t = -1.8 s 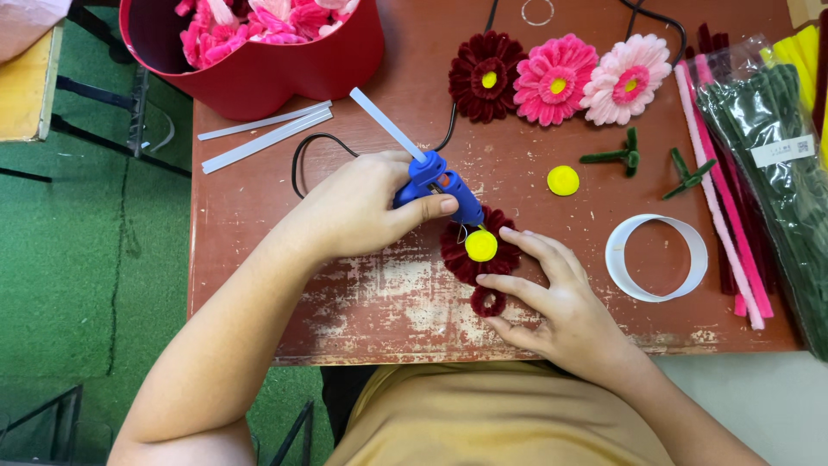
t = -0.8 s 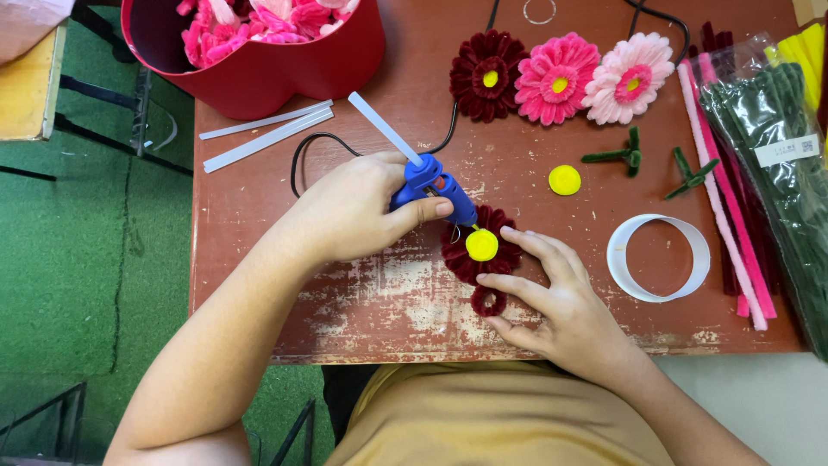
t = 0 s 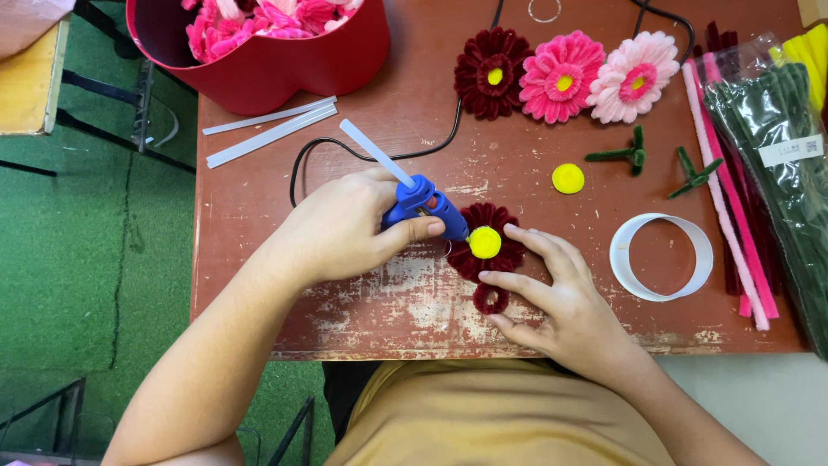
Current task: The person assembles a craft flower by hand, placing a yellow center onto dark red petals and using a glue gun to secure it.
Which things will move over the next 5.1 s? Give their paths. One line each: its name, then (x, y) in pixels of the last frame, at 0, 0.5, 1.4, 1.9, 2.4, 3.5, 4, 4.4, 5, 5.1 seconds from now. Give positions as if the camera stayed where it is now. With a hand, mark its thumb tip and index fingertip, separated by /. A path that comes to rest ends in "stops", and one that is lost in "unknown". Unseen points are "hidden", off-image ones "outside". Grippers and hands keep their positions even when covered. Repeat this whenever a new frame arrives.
blue hot glue gun: (428, 206) (436, 219) (464, 221) (471, 213) (470, 203) (464, 200) (378, 175) (354, 197) stops
small dark red pipe-cleaner ring: (490, 299) (490, 299) (490, 299) (490, 299) (490, 299) (490, 299) (490, 299) (498, 298) (510, 245) (501, 241)
left hand: (439, 234)/(420, 221) (447, 248)/(431, 233) (477, 249)/(448, 231) (486, 240)/(456, 217) (486, 232)/(451, 213) (480, 229)/(438, 211) (389, 205)/(361, 201) (365, 223)/(351, 218) (364, 225)/(353, 199) (365, 234)/(344, 181)
right hand: (497, 321)/(487, 284) (498, 322)/(486, 284) (497, 322)/(486, 284) (497, 322)/(487, 284) (497, 322)/(486, 284) (499, 321)/(487, 284) (499, 322)/(489, 285) (505, 325)/(494, 283) (509, 277)/(512, 230) (498, 276)/(502, 225)

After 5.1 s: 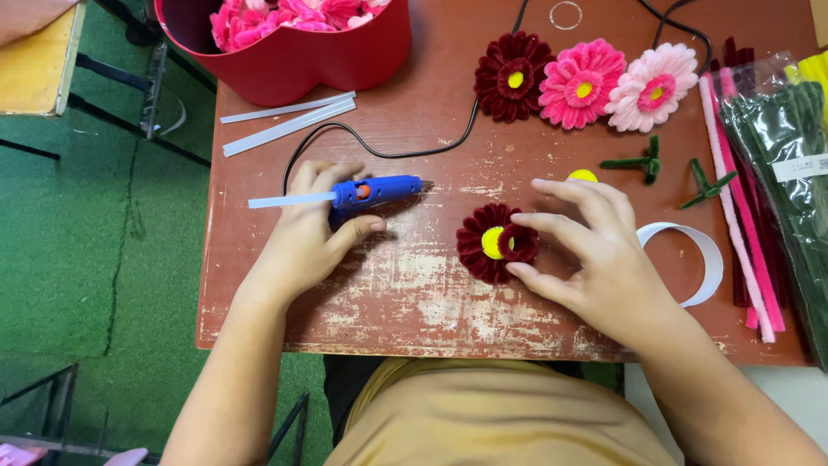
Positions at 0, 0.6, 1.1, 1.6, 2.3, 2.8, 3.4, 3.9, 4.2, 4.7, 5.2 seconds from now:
small dark red pipe-cleaner ring: (517, 243) (501, 242) stops
left hand: (382, 230)/(363, 177) (317, 270)/(246, 218) (331, 325)/(308, 301) (493, 244)/(492, 232) (496, 251)/(498, 236) (493, 251)/(486, 241) (493, 252)/(482, 245) (496, 257)/(479, 249) (497, 255)/(486, 245) (498, 252)/(498, 237) (495, 250)/(498, 235)
right hand: (513, 277)/(520, 227) (500, 273)/(501, 227) (506, 283)/(506, 221) (515, 256)/(509, 228) (510, 264)/(510, 238) (509, 262)/(512, 245) (507, 261)/(511, 246) (509, 258)/(513, 248) (508, 258)/(514, 249) stops

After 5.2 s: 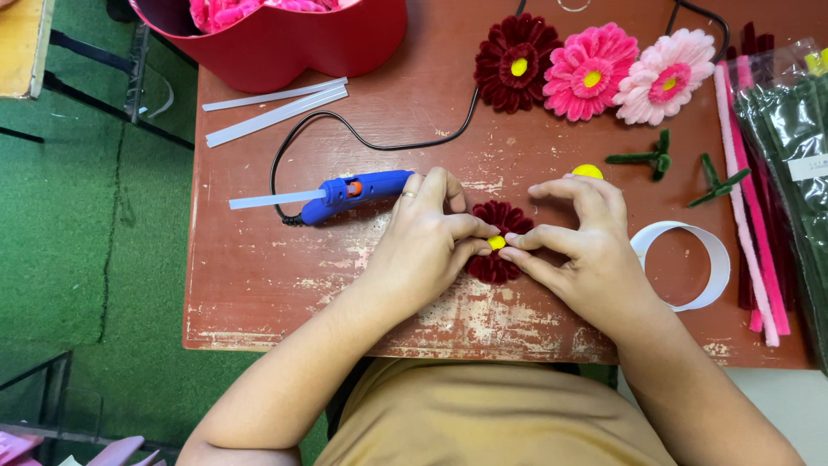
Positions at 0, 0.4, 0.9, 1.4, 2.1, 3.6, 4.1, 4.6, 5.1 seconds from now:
left hand: (494, 251)/(497, 235) (488, 241)/(493, 231) (485, 237)/(476, 240) (492, 244)/(496, 235) (498, 256)/(497, 236) (496, 261)/(487, 242) (498, 255)/(483, 246) (490, 254)/(479, 246) (490, 250)/(475, 252)

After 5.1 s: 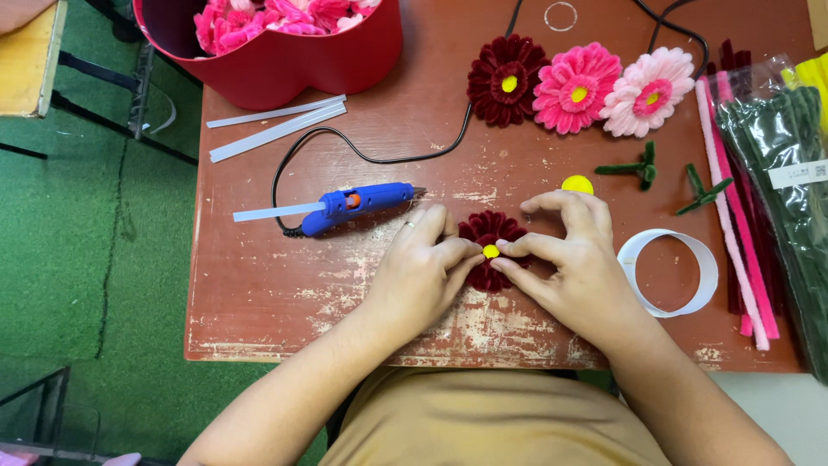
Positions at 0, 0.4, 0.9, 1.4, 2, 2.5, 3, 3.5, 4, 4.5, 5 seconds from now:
left hand: (484, 260)/(470, 261) (486, 256)/(486, 242) (490, 260)/(491, 243) (494, 265)/(488, 245) (490, 268)/(484, 249) (490, 265)/(482, 251) (484, 261)/(477, 255) (491, 264)/(486, 243) stops
right hand: (498, 269)/(507, 260) (498, 270)/(509, 258) (509, 264)/(505, 251) (506, 263)/(508, 244) (508, 263)/(504, 249) (501, 268)/(505, 256) (500, 269)/(506, 256) (501, 271)/(507, 257) (504, 271)/(505, 258) (509, 262)/(503, 243) (502, 268)/(502, 250)

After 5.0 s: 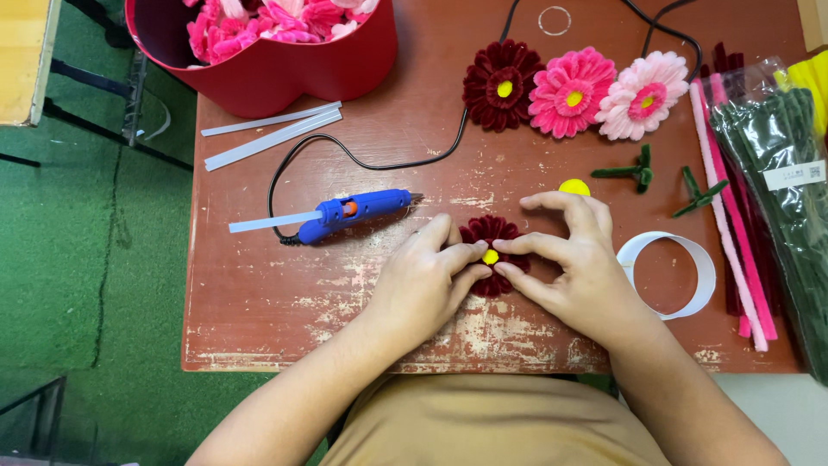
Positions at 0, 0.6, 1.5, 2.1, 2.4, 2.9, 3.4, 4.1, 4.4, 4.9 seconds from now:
left hand: (490, 274)/(487, 252) (491, 272)/(485, 255) (481, 269)/(474, 263) (484, 275)/(476, 257) (485, 276)/(477, 257) (486, 273)/(475, 266) (474, 273)/(470, 259) (480, 273)/(469, 269) (487, 279)/(485, 251) (489, 276)/(486, 252)

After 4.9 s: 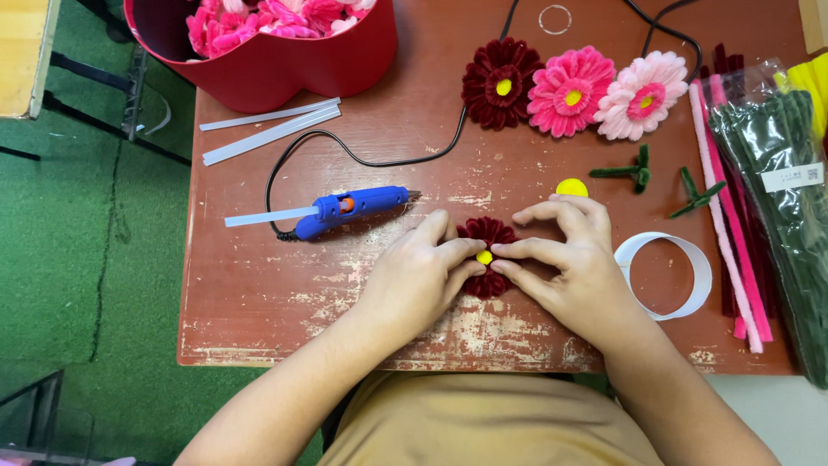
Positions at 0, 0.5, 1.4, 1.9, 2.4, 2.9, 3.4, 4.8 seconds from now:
left hand: (485, 274)/(482, 250) (481, 272)/(484, 242) (482, 316)/(473, 238) (459, 342)/(481, 301) (458, 345)/(476, 299) (476, 272)/(476, 244) (483, 273)/(474, 260) (482, 268)/(470, 268)
right hand: (498, 273)/(498, 259) (495, 272)/(497, 257) (481, 305)/(488, 216) (490, 313)/(488, 221) (485, 307)/(491, 219) (500, 281)/(494, 250) (497, 277)/(492, 262) (491, 277)/(496, 262)

